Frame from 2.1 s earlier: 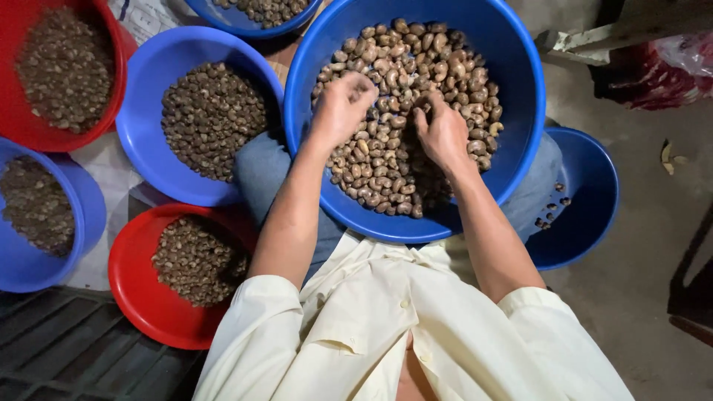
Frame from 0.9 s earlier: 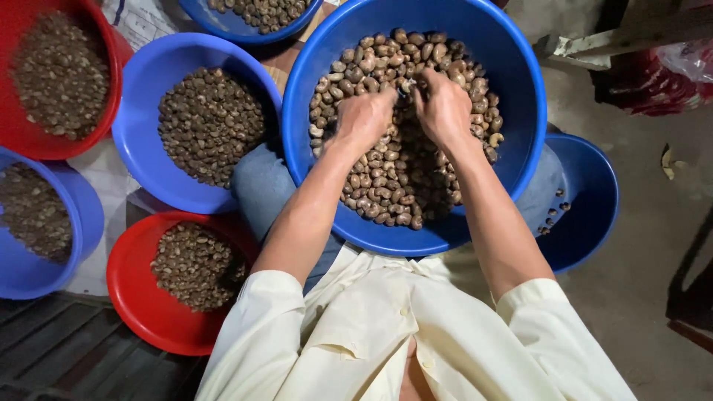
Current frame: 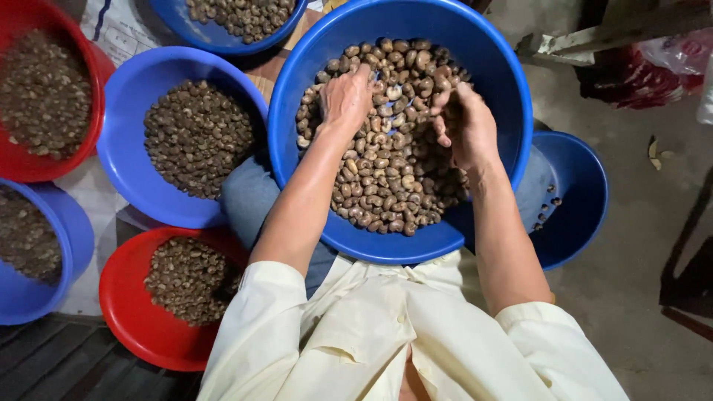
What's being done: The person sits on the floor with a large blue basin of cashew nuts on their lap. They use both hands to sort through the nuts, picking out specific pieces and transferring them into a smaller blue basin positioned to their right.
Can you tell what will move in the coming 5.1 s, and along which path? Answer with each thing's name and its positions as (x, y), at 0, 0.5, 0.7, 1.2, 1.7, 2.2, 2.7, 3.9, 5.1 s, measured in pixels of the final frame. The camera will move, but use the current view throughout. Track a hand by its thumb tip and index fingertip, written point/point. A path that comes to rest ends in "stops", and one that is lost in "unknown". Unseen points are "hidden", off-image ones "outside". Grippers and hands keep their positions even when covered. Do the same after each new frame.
left hand: (363, 82)/(363, 79) (375, 94)/(377, 86) (380, 118)/(382, 103) (377, 127)/(391, 125) (390, 110)/(391, 108) (414, 116)/(412, 110) (396, 67)/(395, 82) (379, 74)/(380, 67) (358, 86)/(360, 92)
right hand: (466, 83)/(443, 100) (404, 84)/(409, 69) (398, 85)/(416, 58) (457, 98)/(450, 114) (411, 134)/(417, 118) (415, 166)/(413, 155) (433, 158)/(434, 146) (415, 165)/(410, 140) (454, 90)/(447, 105)

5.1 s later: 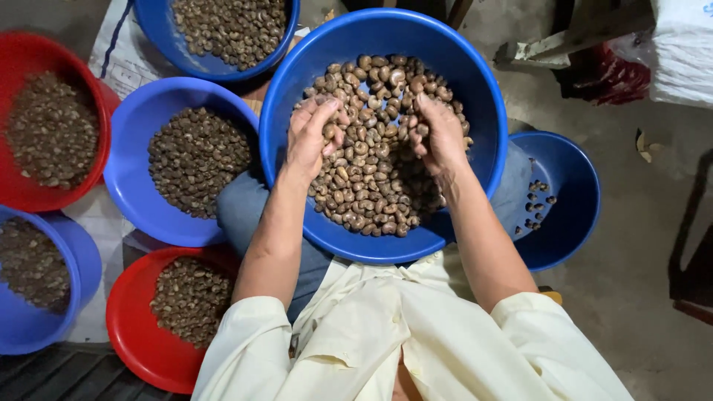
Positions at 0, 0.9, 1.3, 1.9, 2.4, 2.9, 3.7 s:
handful of cashew nuts: (421, 126) (394, 158) (542, 173) hidden hidden hidden hidden
left hand: (333, 101)/(337, 106) (383, 147)/(394, 136) (335, 143)/(339, 137) (326, 133)/(327, 124) (331, 127)/(335, 123) outside/(475, 383) outside
right hand: (424, 96)/(420, 111) (409, 126)/(390, 142) (570, 153)/(543, 155) (493, 153)/(498, 128) (332, 135)/(351, 97) (427, 179)/(437, 148) (370, 196)/(378, 159)

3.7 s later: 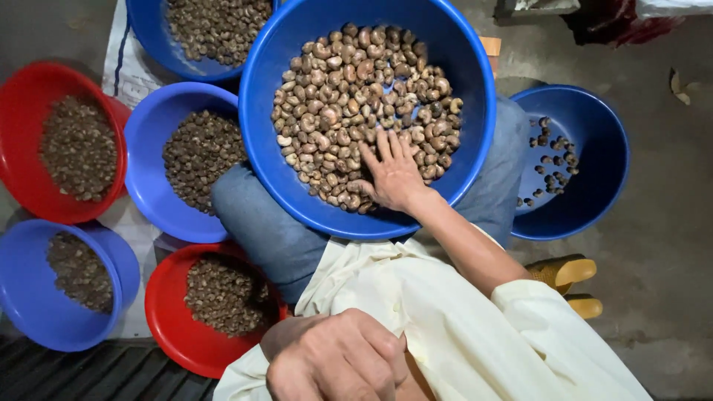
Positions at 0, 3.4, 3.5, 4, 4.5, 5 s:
thin wooden toothpick: hidden hidden hidden outside outside (376, 382)
left hand: outside/(311, 397) outside/(405, 390) outside outside outside (367, 380)/(368, 374)
right hand: (359, 181)/(365, 143) (396, 146)/(390, 105) (407, 160)/(406, 129) (391, 263)/(394, 223) (386, 261)/(403, 245) (405, 198)/(406, 189)

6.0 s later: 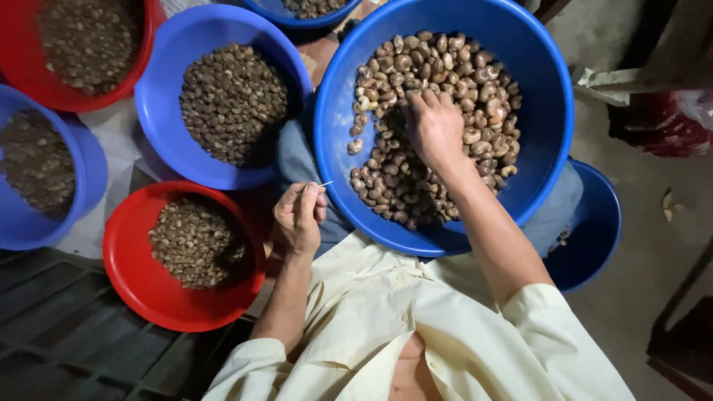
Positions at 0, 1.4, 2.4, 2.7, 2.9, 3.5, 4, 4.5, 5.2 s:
left hand: (312, 185)/(324, 194) (398, 180)/(401, 166) (364, 103)/(375, 94) (371, 122)/(369, 119) (373, 136)/(378, 118) (378, 126)/(379, 116) (372, 92)/(376, 105) (379, 96)/(377, 76) (387, 98)/(378, 89)
right hand: (405, 111)/(413, 103) (414, 132)/(417, 120) (403, 126)/(400, 109) (406, 117)/(402, 106) (420, 109)/(420, 108) (448, 112)/(442, 122) (407, 127)/(408, 112) (462, 127)/(450, 125) (450, 122)/(449, 121)

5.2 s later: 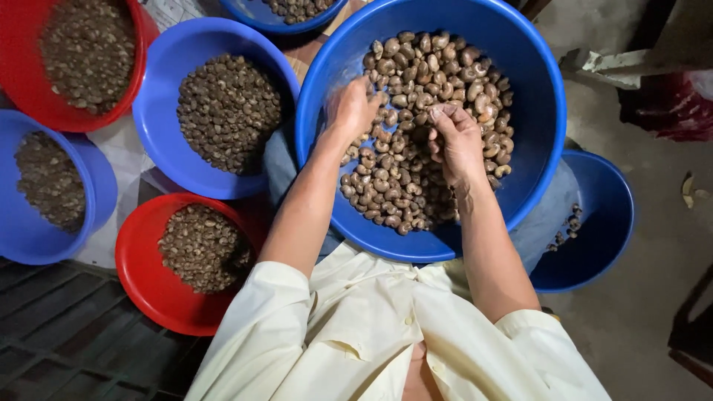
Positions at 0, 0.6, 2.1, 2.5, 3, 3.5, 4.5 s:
left hand: (378, 94)/(369, 86) (385, 61)/(381, 65) (328, 86)/(332, 86) (358, 104)/(345, 106) (350, 103)/(356, 101) (315, 90)/(322, 105) (351, 99)/(353, 87)
right hand: (436, 112)/(435, 112) (409, 110)/(409, 101) (388, 94)/(395, 99) (479, 105)/(453, 100) (394, 134)/(390, 122) (367, 142)/(361, 118) (410, 118)/(409, 132)

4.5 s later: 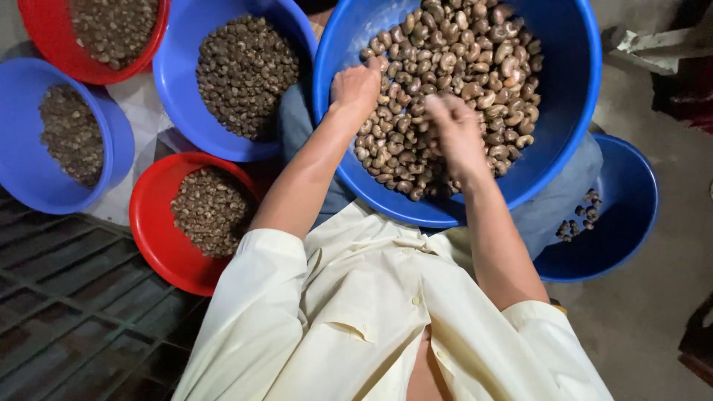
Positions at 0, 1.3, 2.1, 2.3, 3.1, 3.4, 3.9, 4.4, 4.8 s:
handful of cashew nuts: hidden (424, 169) (606, 224) (584, 233) hidden hidden hidden hidden hidden
left hand: (366, 77)/(369, 65) (438, 132)/(444, 136) (449, 122)/(471, 91) (403, 89)/(424, 56) (377, 122)/(373, 107) (379, 115)/(378, 109) (389, 110)/(384, 103) (372, 84)/(382, 73) (346, 90)/(356, 81)
right hand: (430, 98)/(427, 114) (434, 125)/(409, 133) (643, 217)/(615, 207) (611, 224)/(589, 214) (487, 160)/(496, 142) (443, 134)/(442, 124) (438, 120)/(440, 104) (415, 144)/(417, 114) (383, 115)/(379, 76)

